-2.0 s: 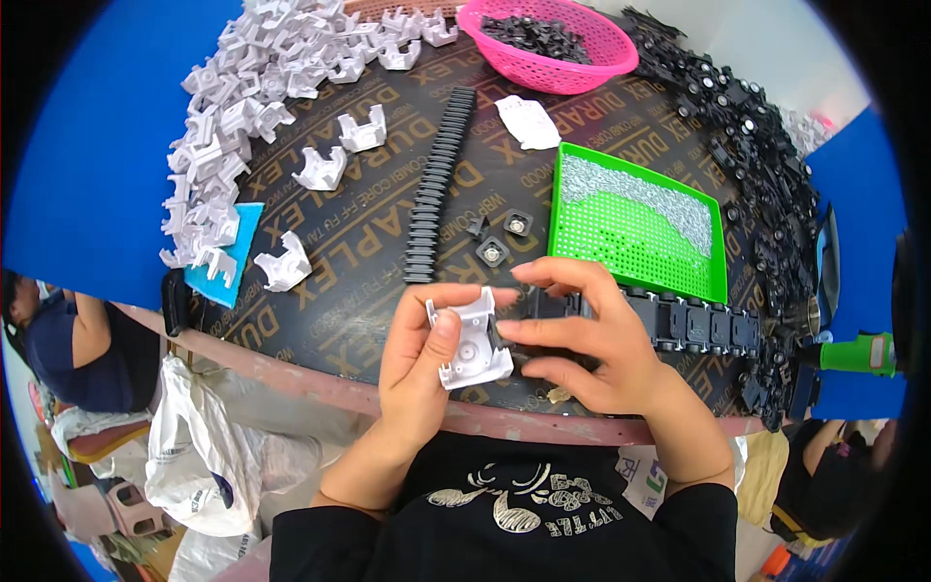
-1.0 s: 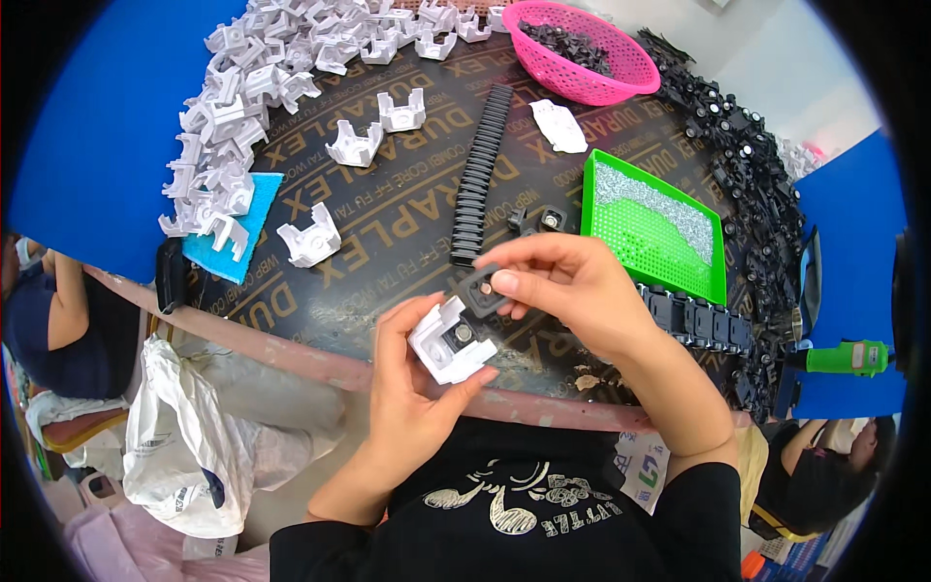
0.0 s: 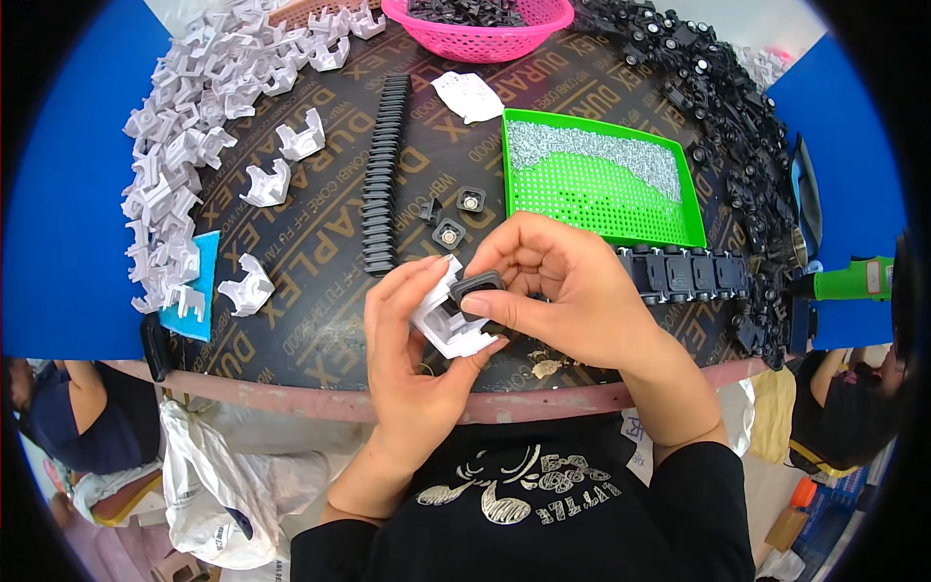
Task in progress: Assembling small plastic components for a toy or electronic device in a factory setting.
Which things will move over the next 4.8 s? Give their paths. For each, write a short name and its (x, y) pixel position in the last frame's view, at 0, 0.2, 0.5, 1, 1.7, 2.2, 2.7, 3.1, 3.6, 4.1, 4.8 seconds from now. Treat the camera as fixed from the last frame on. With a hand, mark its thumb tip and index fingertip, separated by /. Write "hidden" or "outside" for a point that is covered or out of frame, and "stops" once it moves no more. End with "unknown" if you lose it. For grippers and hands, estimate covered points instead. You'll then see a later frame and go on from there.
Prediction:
white plastic toy cab shell: (448, 316) (453, 314) (441, 292) (463, 307) (458, 328) (461, 307) (461, 321) (460, 329) (466, 340) (445, 356) (571, 374)
small black square button insert: (455, 308) hidden hidden hidden hidden (475, 292) hidden hidden hidden hidden hidden
flat black square frame: (476, 285) (476, 300) (458, 295) (444, 313) (442, 318) (440, 321) (457, 321) (457, 328) (455, 332) hidden hidden
black wheeled toy chassis: hidden hidden hidden hidden (461, 268) (576, 229) (496, 294) (499, 303) (489, 311) (481, 359) (599, 378)
left hand: (499, 347)/(441, 261) (495, 342)/(445, 262) (488, 323)/(432, 248) (497, 348)/(433, 267) (507, 357)/(436, 267) (504, 350)/(435, 269) (510, 348)/(442, 274) (513, 355)/(450, 277) (514, 363)/(453, 286) (509, 376)/(465, 383) (591, 396)/(603, 402)
right hand: (478, 307)/(472, 269) (472, 313)/(473, 289) (457, 316)/(464, 258) (686, 143)/(691, 117) (508, 314)/(475, 205) (530, 296)/(546, 196) (502, 269)/(488, 282) (495, 282)/(480, 295) (480, 318)/(505, 256) (497, 404)/(516, 334) (599, 412)/(634, 390)

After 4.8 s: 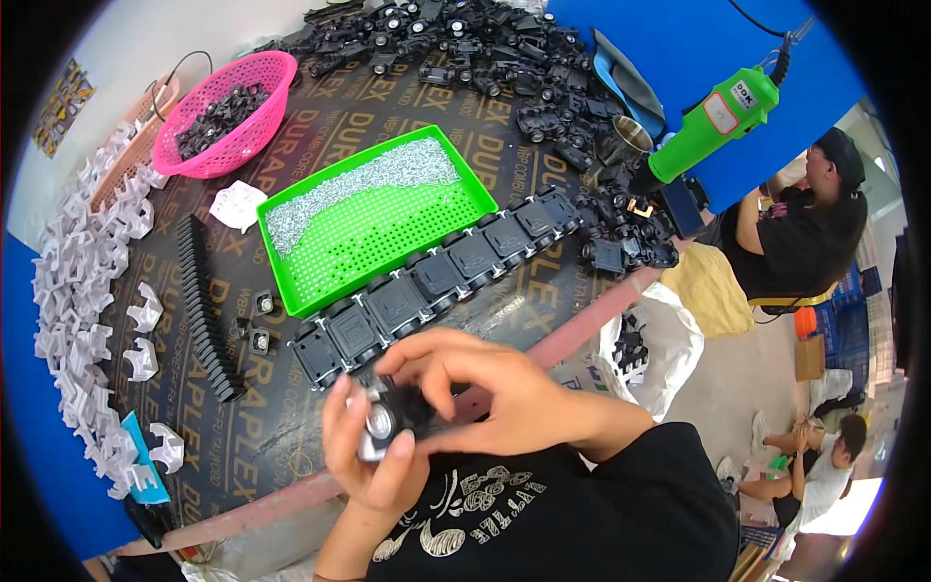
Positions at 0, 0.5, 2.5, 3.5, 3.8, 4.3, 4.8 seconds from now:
white plastic toy cab shell: (371, 422) (572, 158) hidden hidden hidden hidden hidden
black wheeled toy chassis: (403, 412) (602, 168) hidden hidden hidden hidden hidden
left hand: (428, 422)/(394, 440) (415, 400)/(383, 379) (365, 400)/(348, 376) (356, 396)/(351, 375) (368, 397)/(367, 376) (563, 216)/(570, 173) (575, 209)/(594, 175)
right hand: (425, 440)/(443, 407) (589, 153)/(581, 152) (650, 231)/(670, 218) (639, 247)/(664, 210) (649, 250)/(672, 214) (658, 220)/(667, 190) (642, 183)/(638, 181)

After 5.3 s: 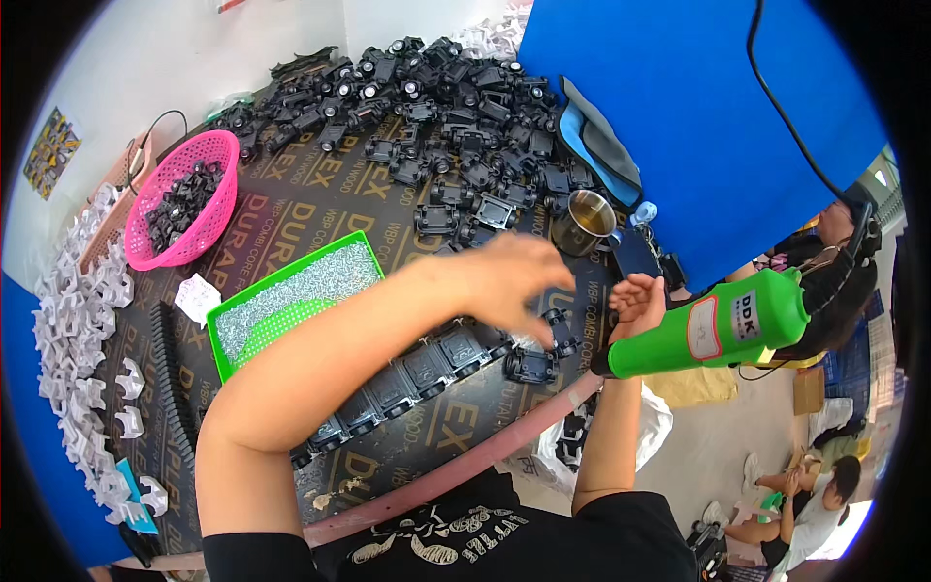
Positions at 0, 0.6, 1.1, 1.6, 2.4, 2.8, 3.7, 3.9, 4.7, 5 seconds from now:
white plastic toy cab shell: (130, 422) (130, 422) (130, 422) (130, 422) (177, 410) (195, 429) (92, 413) (88, 421) (136, 418) (171, 438)
small black square button insert: (220, 400) (220, 400) (220, 400) (220, 400) (182, 404) (195, 417) hidden hidden (135, 418) (162, 433)
black wheeled toy chassis: (529, 365) (514, 266) hidden hidden hidden hidden hidden hidden hidden hidden
left hand: (526, 329)/(560, 281) (488, 270)/(519, 243) (132, 379)/(130, 324) (152, 467)/(133, 444) (198, 435)/(150, 390) (217, 449)/(162, 395) (101, 416)/(84, 406) (90, 424)/(80, 413) (159, 432)/(117, 391) (195, 450)/(145, 409)
right hand: (654, 277)/(624, 276) (607, 267)/(595, 277) (655, 292)/(635, 299) (247, 422)/(224, 404) (208, 408)/(167, 386) (225, 419)/(184, 405) (179, 338)/(169, 320) (177, 390)/(177, 387) (172, 441)/(164, 424) (161, 421)/(162, 401)

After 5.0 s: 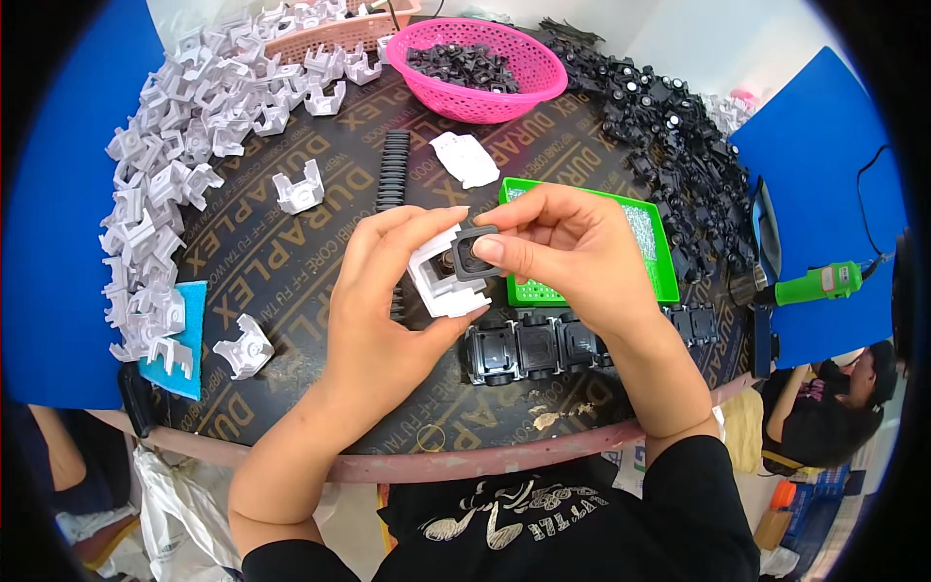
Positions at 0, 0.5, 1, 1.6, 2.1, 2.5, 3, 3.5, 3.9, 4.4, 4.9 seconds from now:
white plastic toy cab shell: (444, 274) (444, 274) (448, 279) (454, 283) (460, 298) (464, 301) (467, 308) (475, 277) (497, 301) (470, 282) (473, 295)
small black square button insert: (448, 260) (450, 261) (451, 265) (456, 269) hidden hidden hidden hidden hidden (487, 275) hidden
flat black square frame: (477, 252) (483, 258) (484, 263) (488, 266) (483, 285) (495, 290) (465, 297) (449, 272) (473, 292) (460, 287) (469, 298)
black wheeled toy chassis: hidden hidden hidden hidden hidden hidden hidden hidden (697, 225) (530, 247) (512, 285)
left hand: (469, 306)/(458, 215) (466, 310)/(462, 215) (468, 314)/(464, 219) (466, 321)/(465, 222) (473, 329)/(479, 235) (483, 336)/(494, 244) (490, 334)/(484, 238) (497, 319)/(460, 223) (514, 350)/(493, 245) (495, 326)/(467, 243) (491, 337)/(475, 239)
right hand: (486, 243)/(487, 222) (490, 249)/(489, 229) (489, 255)/(486, 234) (494, 254)/(489, 233) (487, 275)/(486, 257) (502, 279)/(498, 266) (471, 296)/(484, 265) (684, 257)/(691, 236) (688, 227)/(697, 207) (546, 250)/(535, 248) (537, 271)/(504, 275)

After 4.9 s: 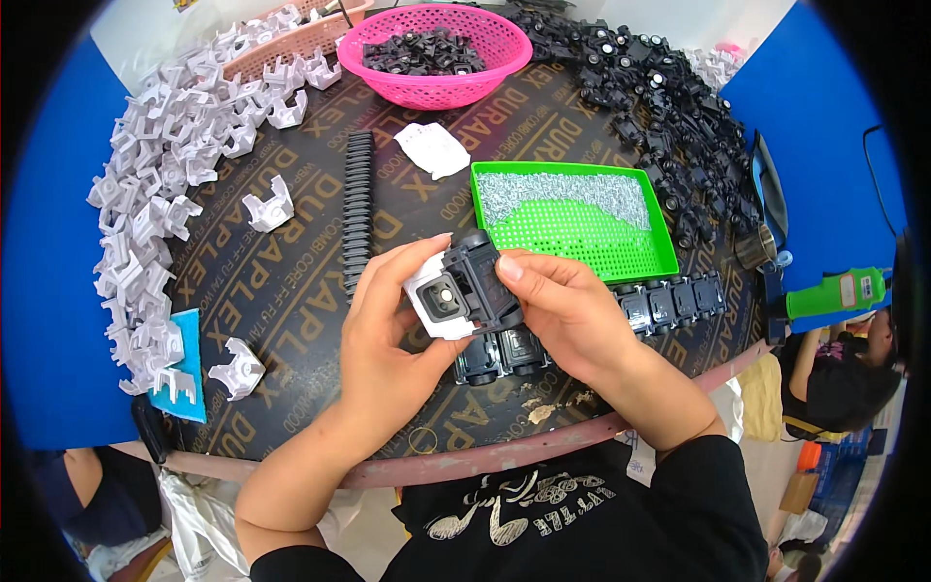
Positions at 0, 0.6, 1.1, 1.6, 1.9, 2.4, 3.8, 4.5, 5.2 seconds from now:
white plastic toy cab shell: (442, 297) (449, 298) (454, 305) (448, 316) (423, 320) (444, 352) hidden hidden hidden
black wheeled toy chassis: (484, 281) (495, 281) (493, 286) (479, 300) (456, 314) (478, 357) hidden hidden hidden
white plastic toy cab shell: (269, 207) (269, 207) (269, 207) (269, 207) (269, 207) (269, 207) (269, 207) (343, 253) (426, 308)
small black square button insert: hidden hidden hidden hidden hidden hidden (437, 298) (486, 233) (451, 287)
left hand: (471, 336)/(438, 236) (478, 344)/(451, 235) (479, 346)/(448, 236) (479, 340)/(447, 245) (461, 333)/(439, 288) (477, 375)/(450, 362) (192, 251)/(174, 212) (333, 243)/(323, 225) (410, 290)/(415, 250)
right hand: (507, 264)/(476, 270) (512, 258)/(481, 268) (514, 266)/(483, 273) (486, 305)/(490, 264) (470, 366)/(486, 280) (492, 405)/(530, 365) (460, 309)/(473, 280) (476, 242)/(472, 210) (467, 277)/(476, 261)

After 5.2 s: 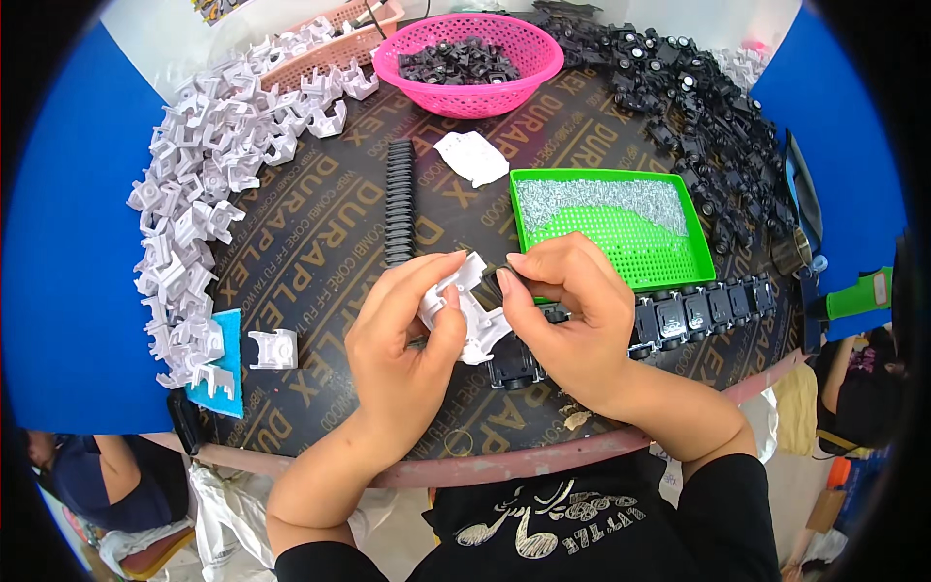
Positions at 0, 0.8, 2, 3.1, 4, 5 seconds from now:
white plastic toy cab shell: (465, 310) (458, 311) (389, 258) (470, 306) (476, 311) (474, 303)
small black square button insert: (490, 291) (476, 293) (395, 252) hidden hidden hidden
flat black square frame: hidden hidden (447, 311) (489, 290) (494, 297) (479, 313)
left hand: (450, 294)/(455, 254) (442, 296)/(444, 255) (426, 285)/(393, 200) (489, 334)/(479, 247) stops
right hand: (505, 281)/(515, 266) (501, 280)/(485, 263) (464, 313)/(468, 295) (505, 279)/(500, 272) (501, 297)/(527, 290) (500, 325)/(519, 307)

